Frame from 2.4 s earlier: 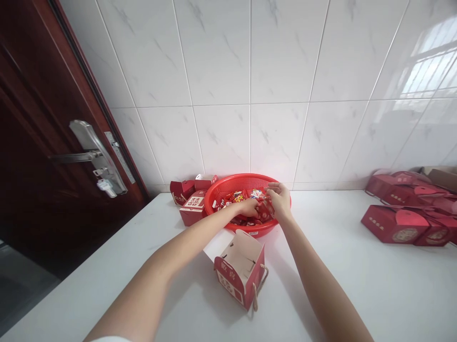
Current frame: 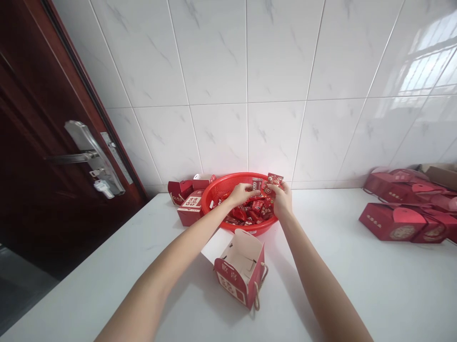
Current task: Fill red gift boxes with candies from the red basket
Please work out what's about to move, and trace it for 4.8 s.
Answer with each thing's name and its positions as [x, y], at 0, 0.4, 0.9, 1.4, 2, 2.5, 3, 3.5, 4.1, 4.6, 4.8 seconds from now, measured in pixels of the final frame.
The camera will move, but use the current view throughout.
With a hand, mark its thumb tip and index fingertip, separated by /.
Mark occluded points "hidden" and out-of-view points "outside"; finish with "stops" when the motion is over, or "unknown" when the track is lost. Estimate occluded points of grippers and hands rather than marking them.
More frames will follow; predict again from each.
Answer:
left hand: [265, 193]/[254, 197] [266, 193]/[261, 191] [263, 198]/[262, 194] [246, 214]/[255, 213] [252, 221]/[255, 220] [254, 194]/[253, 199] [250, 200]/[255, 197] [243, 223]/[248, 222] [237, 224]/[246, 217] [240, 224]/[245, 220] [242, 222]/[246, 219]

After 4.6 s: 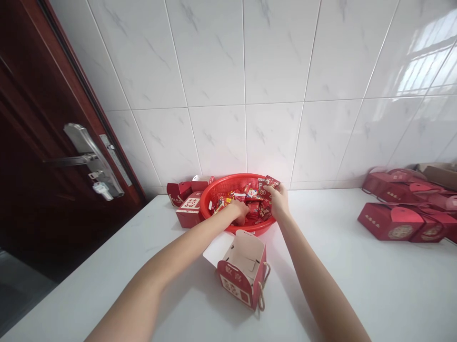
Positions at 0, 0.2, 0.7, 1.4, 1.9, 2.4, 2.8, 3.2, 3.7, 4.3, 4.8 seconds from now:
left hand: [238, 225]/[244, 221] [241, 223]/[245, 220] [246, 196]/[247, 193] [247, 188]/[244, 186] [245, 184]/[241, 174] [244, 184]/[241, 173] [245, 184]/[242, 173] [250, 186]/[247, 173] [249, 191]/[244, 185] [253, 212]/[251, 211] [250, 194]/[248, 188]
right hand: [263, 186]/[268, 183] [264, 186]/[268, 182] [264, 185]/[268, 182] [262, 186]/[266, 185] [262, 188]/[268, 184] [276, 189]/[274, 178] [272, 188]/[273, 179] [257, 190]/[263, 185] [263, 185]/[269, 183] stops

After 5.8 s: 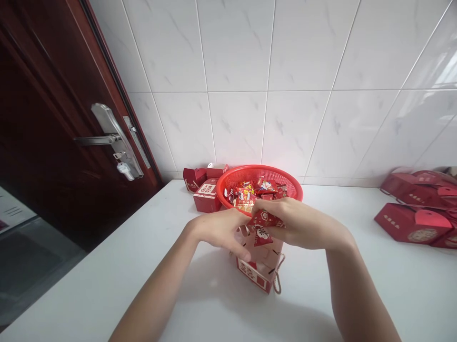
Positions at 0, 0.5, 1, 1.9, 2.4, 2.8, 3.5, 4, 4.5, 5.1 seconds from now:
handful of red wrapped candies: [265, 225] [258, 239] [259, 249] [260, 252] [260, 257] [259, 255] [256, 257] [256, 257] hidden hidden
left hand: [252, 262]/[259, 243] [244, 275]/[266, 241] [245, 276]/[266, 243] [244, 279]/[269, 235] [248, 283]/[262, 237] [250, 281]/[262, 235] [247, 269]/[259, 227] [253, 281]/[264, 242] [255, 282]/[268, 236] [260, 283]/[270, 225]
right hand: [271, 227]/[268, 228] [270, 246]/[261, 244] [273, 245]/[255, 248] [271, 249]/[255, 248] [271, 244]/[263, 248] [271, 241]/[265, 249] [279, 246]/[275, 246] [272, 251]/[266, 225] [271, 257]/[265, 225] [268, 258]/[258, 237]

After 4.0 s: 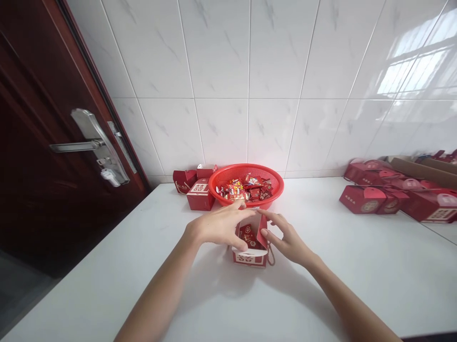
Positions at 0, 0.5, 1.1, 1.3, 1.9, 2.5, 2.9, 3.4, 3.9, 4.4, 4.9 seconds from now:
red gift box with tan rope handles: [251, 243] [251, 244] [250, 244] [252, 245] [253, 245] [263, 240] [263, 240] [263, 240] [263, 240] [262, 239] [269, 232]
left hand: [249, 251]/[255, 224] [251, 253]/[258, 219] [255, 252]/[259, 211] [255, 251]/[259, 211] [256, 261]/[265, 218] [268, 232]/[276, 204] [272, 233]/[267, 228] [266, 234]/[263, 223] [266, 232]/[264, 222] [266, 233]/[268, 228] [260, 197]/[260, 191]
right hand: [262, 229]/[256, 211] [262, 234]/[255, 210] [260, 236]/[250, 222] [260, 236]/[250, 223] [261, 235]/[252, 224] [276, 222]/[275, 208] [268, 229]/[270, 212] [276, 219]/[277, 215] [282, 221]/[280, 220] [292, 217]/[286, 209] [286, 204]/[281, 198]

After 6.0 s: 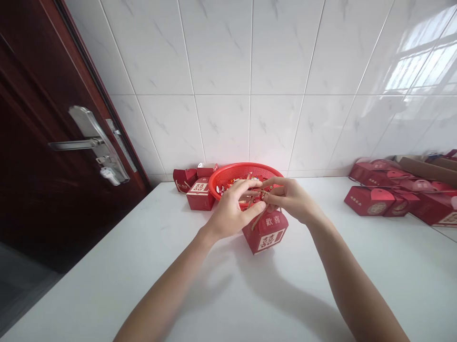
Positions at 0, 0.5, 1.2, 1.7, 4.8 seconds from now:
red gift box with tan rope handles: [266, 231] [280, 225] [316, 207] [344, 196] [349, 202]
red gift box with red rope handles: [201, 194] [201, 194] [201, 194] [201, 194] [193, 219]
left hand: [267, 204]/[264, 185] [279, 223]/[273, 214] [279, 222]/[277, 211] [278, 243]/[283, 242] [184, 222]/[178, 190]
right hand: [263, 198]/[260, 190] [268, 196]/[266, 190] [318, 171]/[320, 166] [348, 174]/[345, 171] [188, 325]/[179, 328]

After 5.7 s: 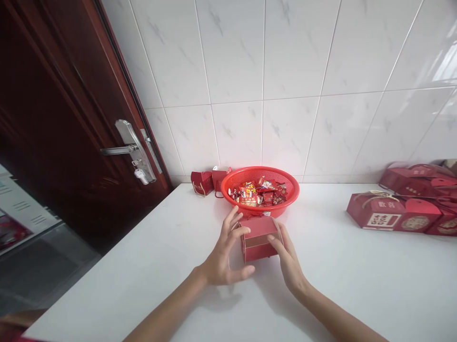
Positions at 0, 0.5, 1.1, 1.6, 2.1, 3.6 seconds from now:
red gift box with red rope handles: [259, 238] [253, 239] [241, 251] [241, 250] [238, 251] [232, 248]
left hand: [254, 265]/[252, 230] [245, 247]/[247, 235] [232, 215]/[233, 221] [231, 216]/[233, 216] [219, 235]/[235, 216] [273, 184]/[270, 179]
right hand: [270, 232]/[265, 219] [262, 241]/[260, 220] [248, 280]/[260, 222] [247, 273]/[257, 218] [245, 271]/[259, 219] [262, 240]/[258, 242]

